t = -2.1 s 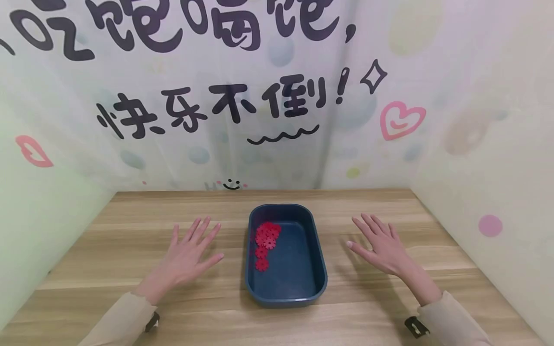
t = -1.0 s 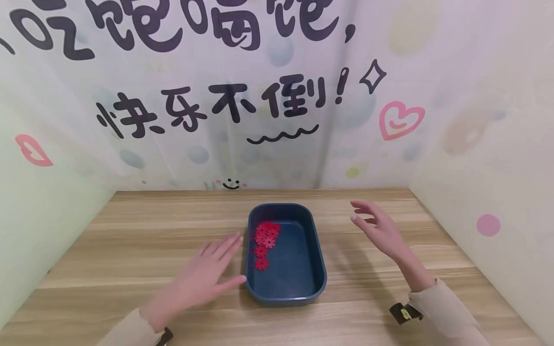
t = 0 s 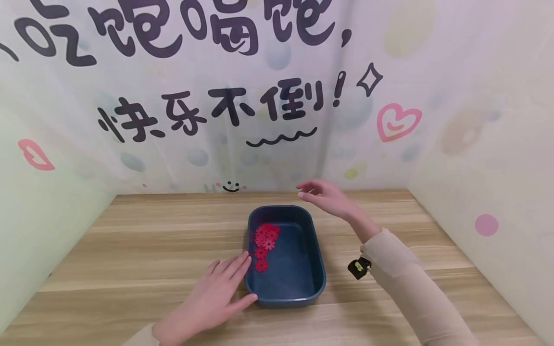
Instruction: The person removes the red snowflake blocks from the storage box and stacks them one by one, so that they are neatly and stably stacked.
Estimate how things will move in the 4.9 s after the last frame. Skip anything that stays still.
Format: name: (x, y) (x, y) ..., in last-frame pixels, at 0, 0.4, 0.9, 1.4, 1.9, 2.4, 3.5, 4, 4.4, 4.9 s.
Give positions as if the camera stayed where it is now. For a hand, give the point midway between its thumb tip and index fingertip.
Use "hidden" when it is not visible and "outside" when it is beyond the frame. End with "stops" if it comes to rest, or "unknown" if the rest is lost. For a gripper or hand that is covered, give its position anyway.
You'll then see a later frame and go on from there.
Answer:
red snowflake block: (268, 244) (268, 244) (268, 244) (268, 244) (268, 244) (270, 246) (270, 245) (267, 243) (265, 238) (268, 229)
right hand: (297, 193) (278, 204) (262, 223) (266, 241) (268, 243) (268, 244) (270, 245) (266, 244) (264, 240) (267, 230)

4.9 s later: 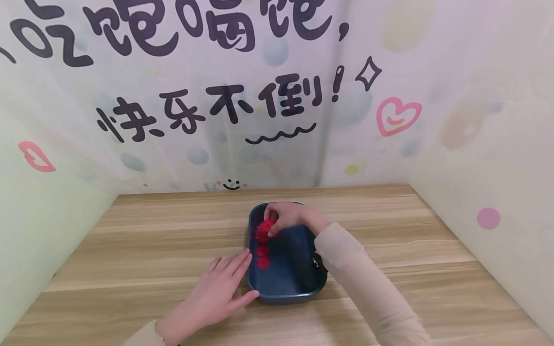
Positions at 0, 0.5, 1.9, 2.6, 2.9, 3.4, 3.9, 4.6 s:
red snowflake block: (267, 226) (282, 225) (337, 238) (340, 244) stops
right hand: (267, 227) (282, 228) (336, 241) (339, 247) (339, 247) (339, 240) (319, 212) (279, 201)

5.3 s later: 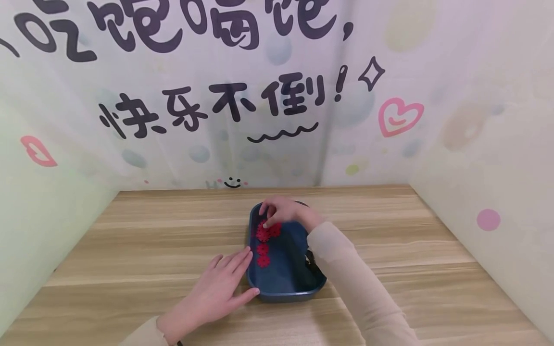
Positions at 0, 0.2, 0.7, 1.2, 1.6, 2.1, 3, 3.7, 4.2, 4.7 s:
red snowflake block: (262, 235) (262, 235) (262, 235) (262, 235) (263, 236) (264, 237) (264, 234) (270, 221) (281, 219) (295, 223)
right hand: (262, 219) (263, 223) (265, 233) (263, 235) (264, 236) (263, 238) (265, 234) (271, 221) (281, 221) (295, 225)

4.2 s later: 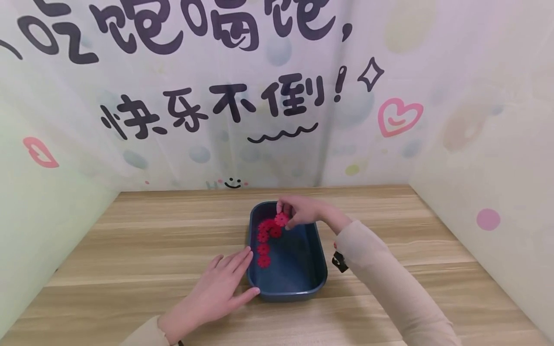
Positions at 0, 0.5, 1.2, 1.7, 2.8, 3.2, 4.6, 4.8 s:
red snowflake block: (281, 219) (295, 222) (330, 225) (342, 238) (341, 244) stops
right hand: (281, 221) (295, 224) (331, 227) (343, 241) (341, 246) stops

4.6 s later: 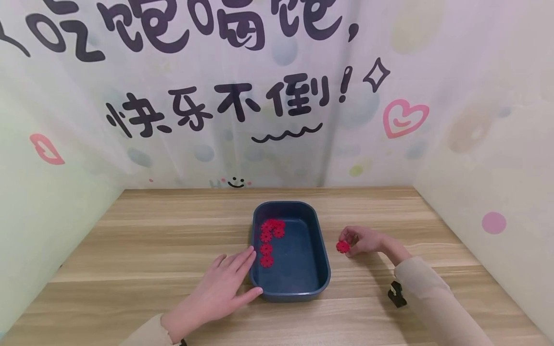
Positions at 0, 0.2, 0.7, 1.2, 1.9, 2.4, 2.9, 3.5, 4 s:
right hand: (343, 248) (343, 248) (341, 248) (342, 248) (342, 247) (342, 224) (310, 200) (273, 212) (269, 225)

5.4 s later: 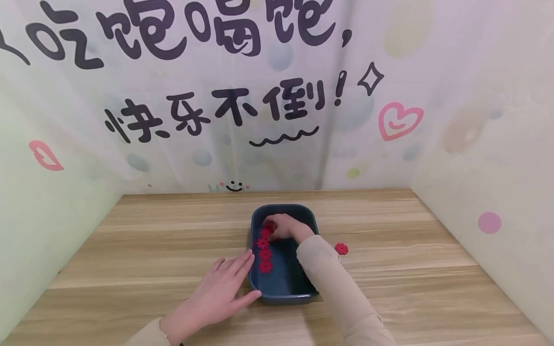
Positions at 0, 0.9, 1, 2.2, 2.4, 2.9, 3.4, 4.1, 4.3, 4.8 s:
red snowflake block: (267, 233) (270, 222) (270, 220) (318, 215) (328, 219) (339, 235) (341, 245) stops
right hand: (264, 231) (269, 222) (270, 220) (317, 216) (327, 221) (339, 237) (342, 246) stops

